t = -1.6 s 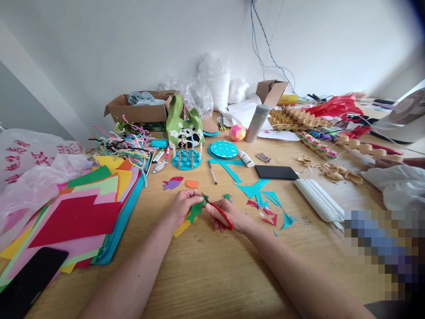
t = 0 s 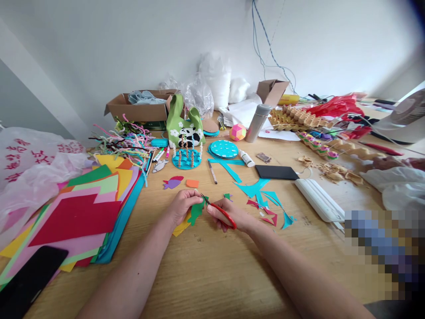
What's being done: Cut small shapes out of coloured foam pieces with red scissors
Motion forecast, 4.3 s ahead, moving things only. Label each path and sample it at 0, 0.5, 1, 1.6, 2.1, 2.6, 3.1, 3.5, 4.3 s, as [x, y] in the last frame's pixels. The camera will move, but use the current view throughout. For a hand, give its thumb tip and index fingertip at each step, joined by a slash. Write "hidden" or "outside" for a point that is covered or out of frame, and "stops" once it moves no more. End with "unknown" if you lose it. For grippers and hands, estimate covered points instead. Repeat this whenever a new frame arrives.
red-handled scissors: [218, 208] [217, 207] [217, 207] [218, 208] [218, 210] [218, 211] [240, 193] [250, 216] hidden
dark green foam piece: [197, 210] [198, 209] [195, 209] [194, 209] [193, 210] [192, 210] [187, 201] [184, 197] [178, 191]
left hand: [204, 200]/[203, 201] [207, 198]/[204, 199] [207, 198]/[204, 200] [206, 199]/[204, 200] [206, 202]/[203, 202] [206, 203]/[202, 203] [197, 190]/[195, 191] [193, 186]/[190, 185] [186, 181]/[183, 180]
right hand: [202, 210]/[216, 223] [203, 208]/[217, 220] [202, 209]/[215, 220] [202, 211]/[217, 222] [204, 216]/[220, 222] [205, 219]/[222, 222] [224, 195]/[237, 202] [240, 226]/[250, 209] unknown

